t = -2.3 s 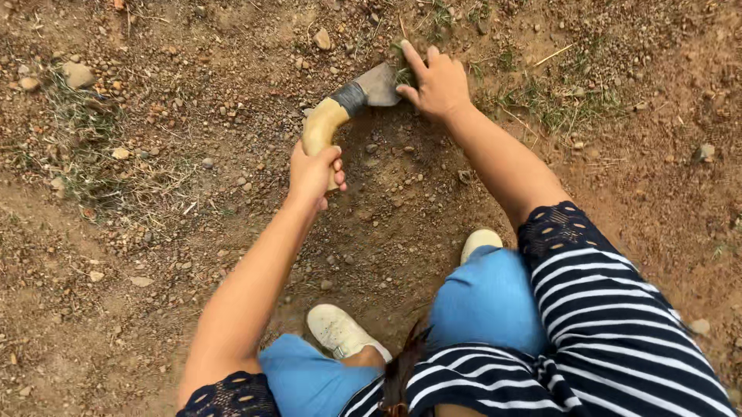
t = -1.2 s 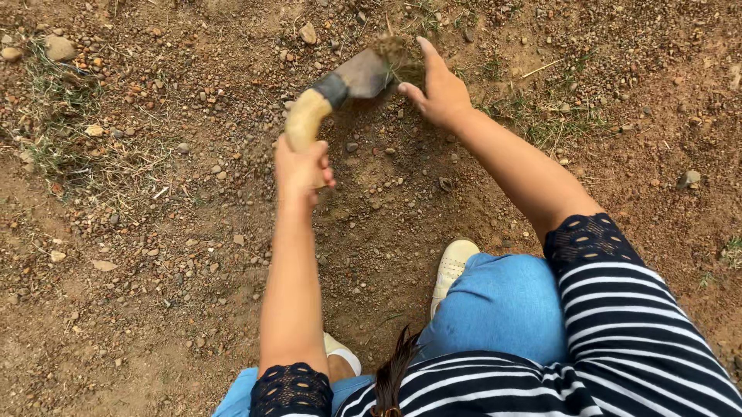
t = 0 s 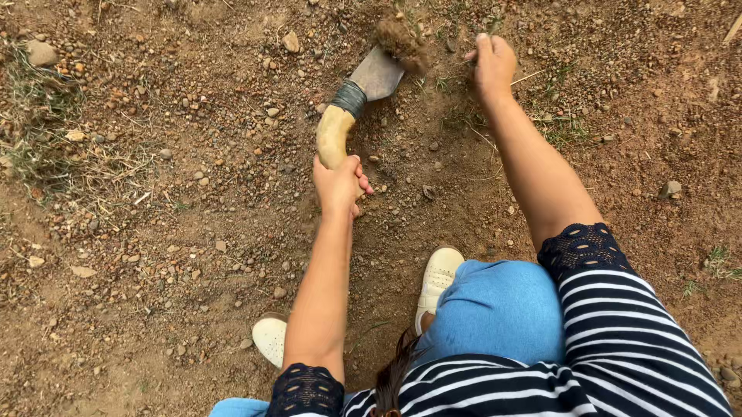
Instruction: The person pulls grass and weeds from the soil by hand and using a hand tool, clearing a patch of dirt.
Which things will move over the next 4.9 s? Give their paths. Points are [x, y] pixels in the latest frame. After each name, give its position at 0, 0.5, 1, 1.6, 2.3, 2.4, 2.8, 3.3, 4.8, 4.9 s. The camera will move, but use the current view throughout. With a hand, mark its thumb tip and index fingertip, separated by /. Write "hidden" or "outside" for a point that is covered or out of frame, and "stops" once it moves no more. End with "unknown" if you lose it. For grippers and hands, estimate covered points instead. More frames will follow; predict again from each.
hand weeding tool with curved wooden handle: [342, 110] [343, 101] [355, 93] [343, 121] [311, 132] [310, 134] [304, 138] [357, 113] [325, 127] [327, 124]
bunch of grass and weeds: [466, 114] [458, 107] hidden hidden [448, 91] [439, 94] hidden hidden [392, 158] [402, 156]
left hand: [356, 156]/[339, 148] [356, 149]/[340, 141] [367, 145]/[350, 137] [353, 166]/[339, 161] [311, 184]/[281, 165] [310, 185]/[281, 166] [307, 192]/[285, 175] [365, 159]/[345, 147] [328, 186]/[303, 166] [329, 182]/[301, 162]
right hand: [484, 35]/[478, 54] [463, 45]/[453, 41] [428, 28]/[435, 6] [426, 48]/[422, 26] [451, 86]/[456, 89] [443, 87]/[447, 85] [447, 87]/[444, 80] [466, 46]/[454, 20] [391, 167]/[389, 134] [397, 171]/[389, 145]

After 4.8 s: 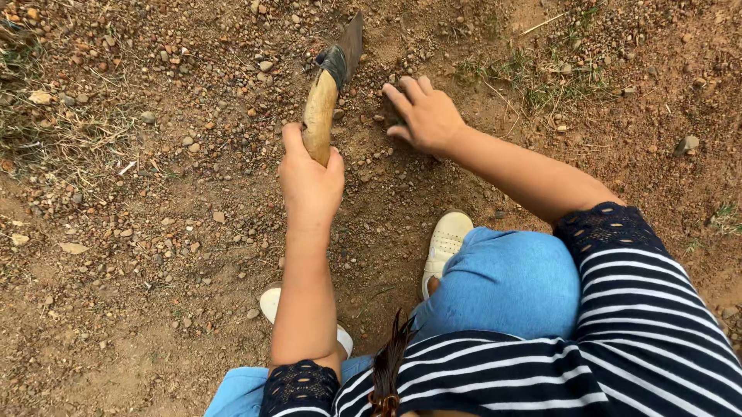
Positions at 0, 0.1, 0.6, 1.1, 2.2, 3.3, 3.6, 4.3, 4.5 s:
hand weeding tool with curved wooden handle: [327, 85] [329, 81] [389, 99] [384, 112] [387, 135] [423, 117] [441, 92] [418, 114] [466, 104]
bunch of grass and weeds: [398, 120] [408, 118] [459, 104] [510, 91] [528, 103] [525, 102] [515, 92] [567, 125] [562, 113]
left hand: [332, 152]/[304, 131] [333, 148]/[302, 125] [374, 157]/[355, 137] [381, 158]/[365, 142] [374, 185]/[360, 161] [401, 168]/[389, 146] [433, 139]/[422, 128] [393, 159]/[384, 132] [448, 150]/[434, 130]
right hand: [396, 129]/[394, 93] [402, 134]/[393, 105] [514, 95]/[520, 90] [519, 84]/[517, 60] [554, 71]/[551, 64] [541, 76]/[548, 76] [529, 70]/[538, 43] [585, 100]/[594, 111] [571, 108]/[580, 101]

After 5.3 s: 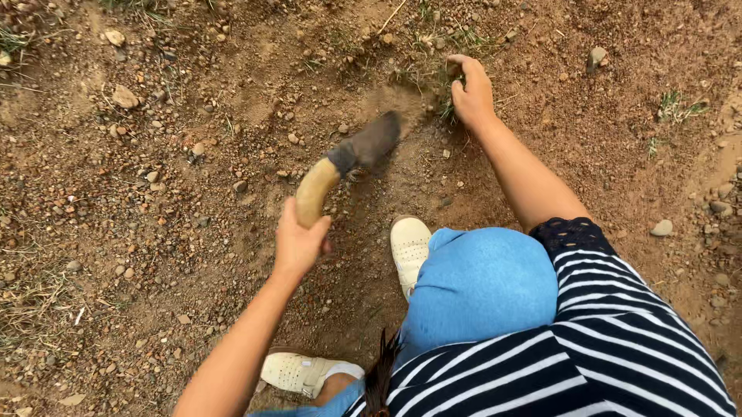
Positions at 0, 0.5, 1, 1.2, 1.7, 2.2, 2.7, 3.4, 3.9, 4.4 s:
hand weeding tool with curved wooden handle: [333, 167] [395, 156] [384, 119] [406, 130] [423, 95] [434, 85] [405, 95] [409, 82] [418, 77] [341, 127]
bunch of grass and weeds: [449, 104] [440, 113] [453, 113] [458, 113] [488, 87] [497, 93] [506, 98] [488, 79] [468, 99] [450, 118]
left hand: [329, 220]/[312, 202] [376, 204]/[370, 190] [386, 165]/[375, 152] [392, 175]/[378, 161] [425, 138]/[408, 127] [438, 133]/[420, 124] [404, 152]/[381, 135] [410, 133]/[394, 118] [425, 122]/[406, 109] [340, 170]/[311, 162]
right hand: [459, 87]/[454, 63] [446, 91]/[449, 76] [434, 88]/[446, 67] [470, 77]/[474, 71] [501, 70]/[510, 59] [483, 61]/[474, 37] [520, 81]/[517, 66] [506, 38]/[507, 21] [484, 67]/[475, 41] [438, 125]/[449, 105]

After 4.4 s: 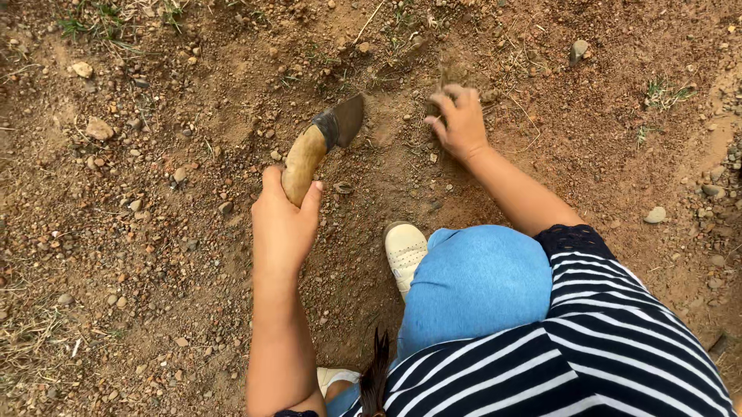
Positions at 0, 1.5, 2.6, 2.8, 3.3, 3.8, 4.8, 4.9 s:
hand weeding tool with curved wooden handle: [318, 137] [319, 116] [343, 117] [328, 120] [372, 103] [377, 105] [337, 105] [325, 111]
bunch of grass and weeds: [435, 112] [454, 71] [461, 80] [463, 81] [436, 63] [419, 73] [434, 49] [455, 57]
left hand: [320, 182]/[290, 175] [327, 187]/[301, 174] [364, 161]/[350, 156] [343, 176]/[315, 159] [356, 157]/[344, 137] [364, 149]/[352, 142] [349, 165]/[317, 147] [337, 172]/[308, 153]
right hand: [423, 120]/[433, 99] [464, 41]/[462, 28] [415, 53]/[412, 39] [470, 43]/[473, 45] [446, 32]/[444, 14] [425, 43]/[407, 18] [437, 28]/[441, 16] [458, 23]/[467, 14]

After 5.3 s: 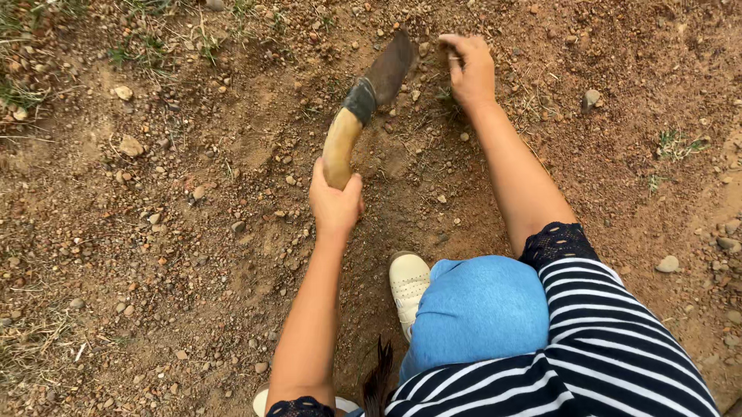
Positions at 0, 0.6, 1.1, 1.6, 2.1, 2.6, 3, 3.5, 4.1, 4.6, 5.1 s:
hand weeding tool with curved wooden handle: [352, 116] [276, 187] [284, 196] [291, 203] [265, 211] [278, 203] [221, 224] [244, 184] [276, 173] [270, 170] [254, 217]
bunch of grass and weeds: [449, 100] [408, 113] [375, 125] [381, 131] [387, 138] [393, 144] [385, 129] [401, 110] [392, 123] [382, 119] [373, 114]
thin pale dry twig: hidden [386, 79] [335, 117] stops
left hand: [354, 175]/[323, 153] [278, 245]/[251, 233] [290, 247]/[269, 238] [298, 256]/[280, 249] [280, 263]/[253, 247] [299, 251]/[271, 237] [234, 284]/[224, 263] [261, 253]/[239, 239] [302, 218]/[284, 208] [292, 211]/[275, 202] [264, 259]/[235, 243]
right hand: [449, 51]/[443, 34] [420, 62]/[422, 54] [373, 107]/[383, 98] [364, 131]/[365, 131] [415, 92]/[419, 79] [383, 100]/[393, 103] [374, 91]/[354, 80] [407, 73]/[395, 64] [388, 79]/[376, 66] [380, 77]/[356, 52] [376, 98]/[369, 91]

